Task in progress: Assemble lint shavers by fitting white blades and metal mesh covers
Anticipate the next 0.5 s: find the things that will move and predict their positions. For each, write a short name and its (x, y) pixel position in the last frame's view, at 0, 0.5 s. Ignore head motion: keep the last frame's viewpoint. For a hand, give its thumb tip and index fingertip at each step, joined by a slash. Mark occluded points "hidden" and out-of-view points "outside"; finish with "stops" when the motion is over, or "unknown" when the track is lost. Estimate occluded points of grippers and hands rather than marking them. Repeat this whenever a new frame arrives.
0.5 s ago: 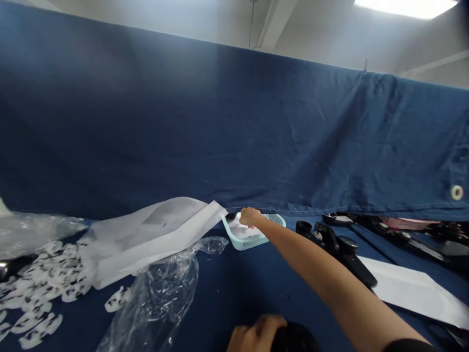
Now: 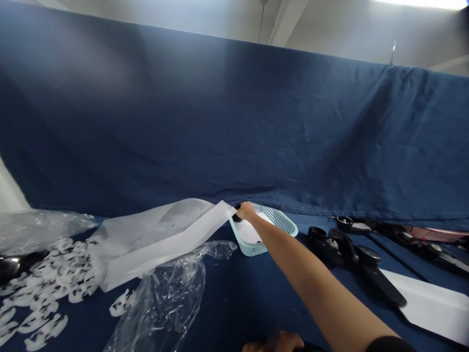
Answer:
black lint shaver body: (237, 214) (291, 226)
right hand: (234, 210)/(237, 206) (290, 212)/(289, 218)

